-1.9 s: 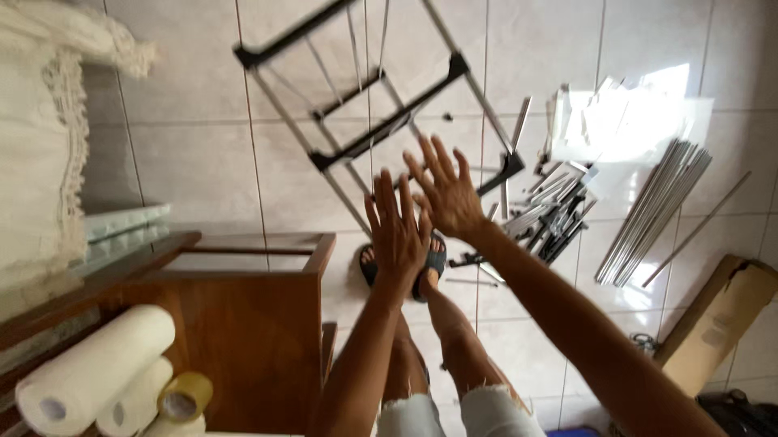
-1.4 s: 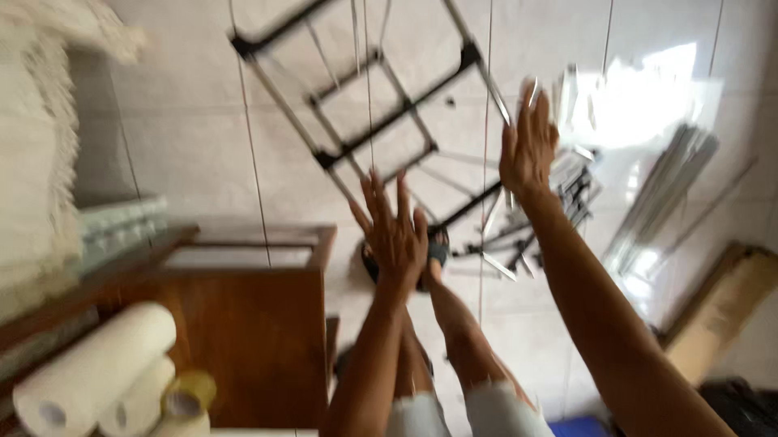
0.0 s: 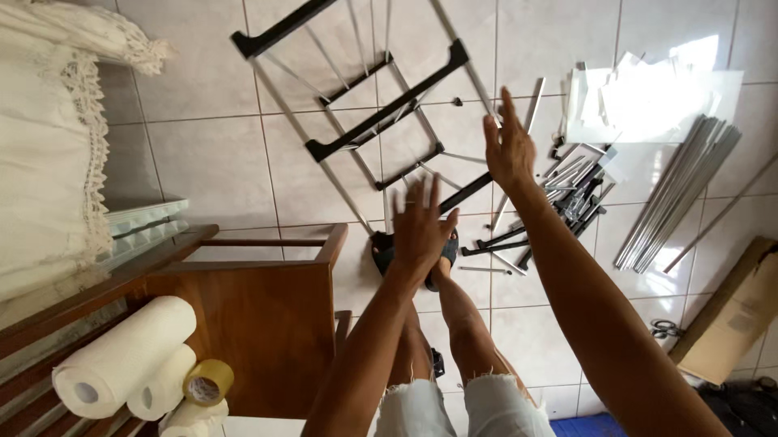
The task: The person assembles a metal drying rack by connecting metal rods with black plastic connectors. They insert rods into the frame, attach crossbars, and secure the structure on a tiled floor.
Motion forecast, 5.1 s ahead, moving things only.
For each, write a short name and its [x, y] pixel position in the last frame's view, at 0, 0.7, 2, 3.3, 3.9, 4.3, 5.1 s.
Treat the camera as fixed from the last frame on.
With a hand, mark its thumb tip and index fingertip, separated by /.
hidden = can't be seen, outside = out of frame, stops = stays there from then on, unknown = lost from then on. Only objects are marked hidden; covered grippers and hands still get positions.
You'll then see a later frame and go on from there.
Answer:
metal rack with black connectors: [377, 109] [470, 140] [410, 144] [363, 119] stops
left hand: [454, 212]/[434, 178] [298, 114]/[320, 136] [309, 160]/[292, 150] [554, 241]/[554, 212] [558, 248]/[551, 221] [535, 211]/[522, 191] [466, 179]/[461, 163]
right hand: [489, 118]/[508, 92] [563, 221]/[543, 239] [519, 183]/[526, 177] [558, 241]/[556, 234] [622, 245]/[619, 238] [602, 230]/[594, 225] [581, 168]/[576, 154]

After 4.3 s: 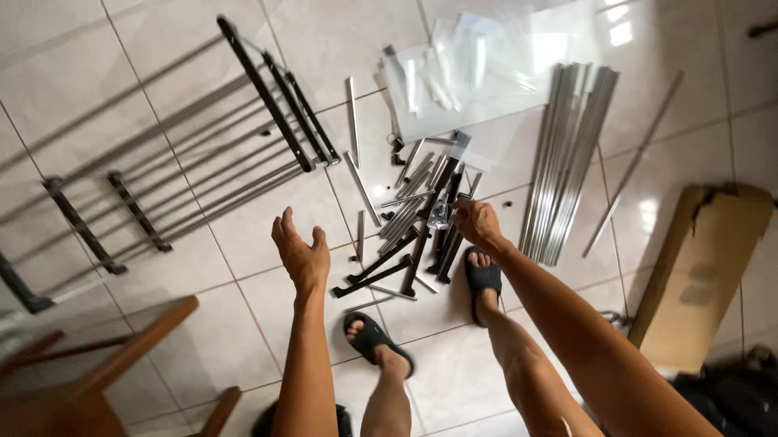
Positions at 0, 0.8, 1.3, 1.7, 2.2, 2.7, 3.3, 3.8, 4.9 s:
translucent plastic liner sheet: [492, 75] [492, 75] [469, 89] [473, 94] [458, 88] [442, 95] [310, 101] [320, 248] [272, 159]
left hand: [318, 230]/[287, 210] [292, 195]/[276, 180] [320, 181]/[309, 178] [319, 188]/[296, 171] [303, 132]/[310, 127] [401, 109]/[372, 80] [144, 158]/[143, 161] [140, 285]/[130, 292] [229, 230]/[205, 216]
right hand: [462, 211]/[453, 207] [441, 134]/[426, 118] [438, 128]/[437, 131] [461, 111]/[460, 107] [469, 83]/[466, 80] [483, 49]/[476, 52] [468, 76]/[466, 58] [462, 92]/[456, 91] [376, 114]/[366, 115]

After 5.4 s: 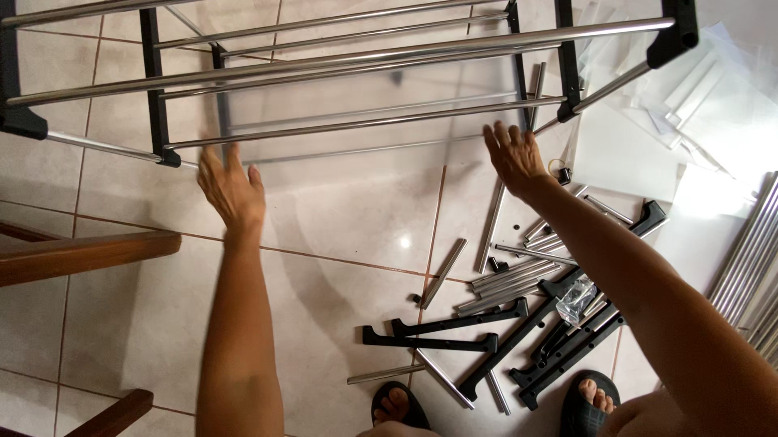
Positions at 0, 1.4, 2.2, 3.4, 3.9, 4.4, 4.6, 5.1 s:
metal rack with black connectors: [346, 61] [297, 148] [319, 146] [332, 171] [332, 167] [329, 170] stops
translucent plastic liner sheet: [365, 115] [355, 154] [376, 148] [356, 190] [353, 188] [345, 183] [334, 188] [333, 182]
left hand: [252, 169]/[234, 148] [327, 219]/[308, 220] [326, 209]/[326, 215] [363, 215]/[363, 215] [368, 209]/[368, 213] [284, 240]/[287, 240] [285, 248]/[287, 248] [285, 248]/[289, 246]
right hand: [510, 163]/[490, 125] [463, 220]/[471, 219] [458, 222]/[459, 222] [511, 160]/[516, 159] [499, 162]/[503, 162] [502, 155]/[506, 150] [494, 154]/[502, 152] [493, 152]/[501, 150]

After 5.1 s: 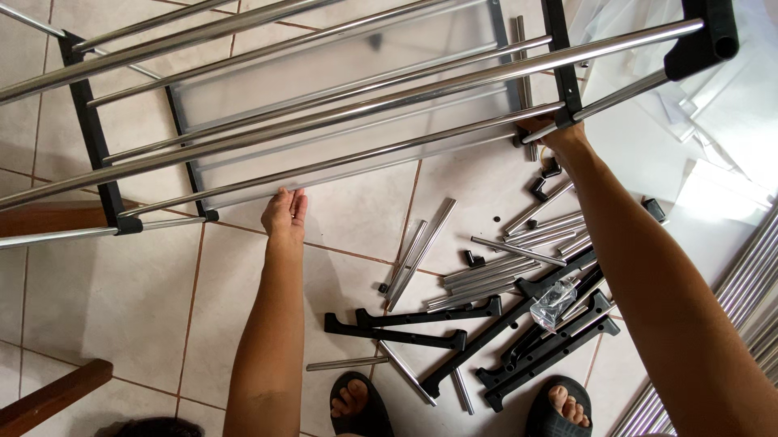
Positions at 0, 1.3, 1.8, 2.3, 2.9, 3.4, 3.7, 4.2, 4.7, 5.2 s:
metal rack with black connectors: [334, 103] [329, 32] stops
translucent plastic liner sheet: [343, 109] [392, 122] stops
translucent plastic liner sheet: [681, 140] [719, 213] [736, 164] [749, 201] [423, 205] [343, 158] [349, 161] [324, 58] [312, 36] [323, 58]
left hand: [283, 188]/[287, 187] [418, 218]/[419, 216] [618, 162]/[586, 166] [694, 196]/[750, 165] [221, 178]/[235, 174] [157, 159]/[161, 144] [156, 157]/[160, 142] [138, 98]/[138, 89] [168, 110]/[170, 107] [151, 74]/[152, 77]
right hand: [518, 116]/[526, 114] [605, 214]/[590, 193] [728, 150]/[726, 151] [675, 240]/[676, 227] [575, 221]/[567, 210] [495, 192]/[518, 169] [517, 186]/[525, 165] [553, 4]/outside [520, 16]/outside [503, 194]/[492, 183]

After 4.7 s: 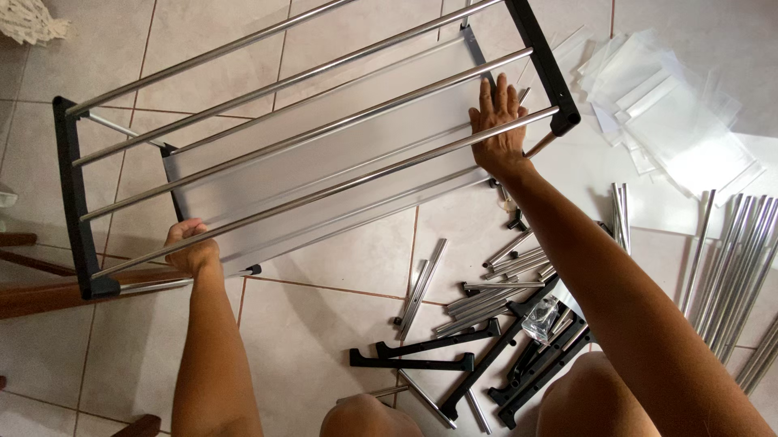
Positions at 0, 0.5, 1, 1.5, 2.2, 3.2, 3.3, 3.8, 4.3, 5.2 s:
translucent plastic liner sheet: [328, 152] [332, 164] [340, 161] [406, 181] stops
translucent plastic liner sheet: [650, 194] [650, 194] [650, 194] [694, 198] [726, 143] [387, 99] [384, 97] [365, 83] [355, 89] [357, 96]
left hand: [195, 226]/[198, 223] [180, 199]/[181, 202] [181, 207]/[170, 205] [256, 214]/[250, 203] outside/[704, 53] [155, 170]/[129, 119] [163, 184]/[143, 139] [135, 187]/[102, 159] [127, 187]/[97, 171] [120, 199]/[105, 186]
right hand: [471, 112]/[487, 79] [494, 243]/[482, 236] [544, 225]/[550, 206] [592, 199]/[596, 198] outside [628, 73]/[638, 47] [617, 70]/[629, 43] [618, 66]/[609, 53] [599, 63]/[594, 48] [592, 45]/[591, 40]

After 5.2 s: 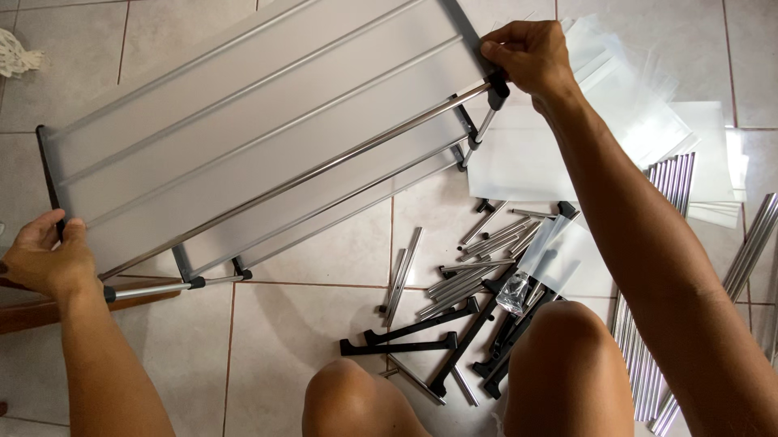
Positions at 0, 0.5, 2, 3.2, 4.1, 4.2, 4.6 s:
translucent plastic liner sheet: [310, 180] [310, 180] [310, 180] [386, 205] [489, 248] [570, 258] [635, 250]
translucent plastic liner sheet: [274, 109] [296, 126] [566, 150] [581, 191] stops
left hand: [77, 229]/[60, 218] [90, 226]/[90, 219] [472, 207]/[470, 202] [364, 255]/[377, 247] [437, 313]/[456, 314] [408, 304]/[422, 301] [418, 320]/[414, 322]
right hand: [486, 48]/[486, 44] [519, 54]/[519, 54] [607, 247]/[605, 244] [521, 179]/[487, 195] [627, 279]/[622, 277] [679, 297]/[675, 295] [691, 305]/[707, 311]

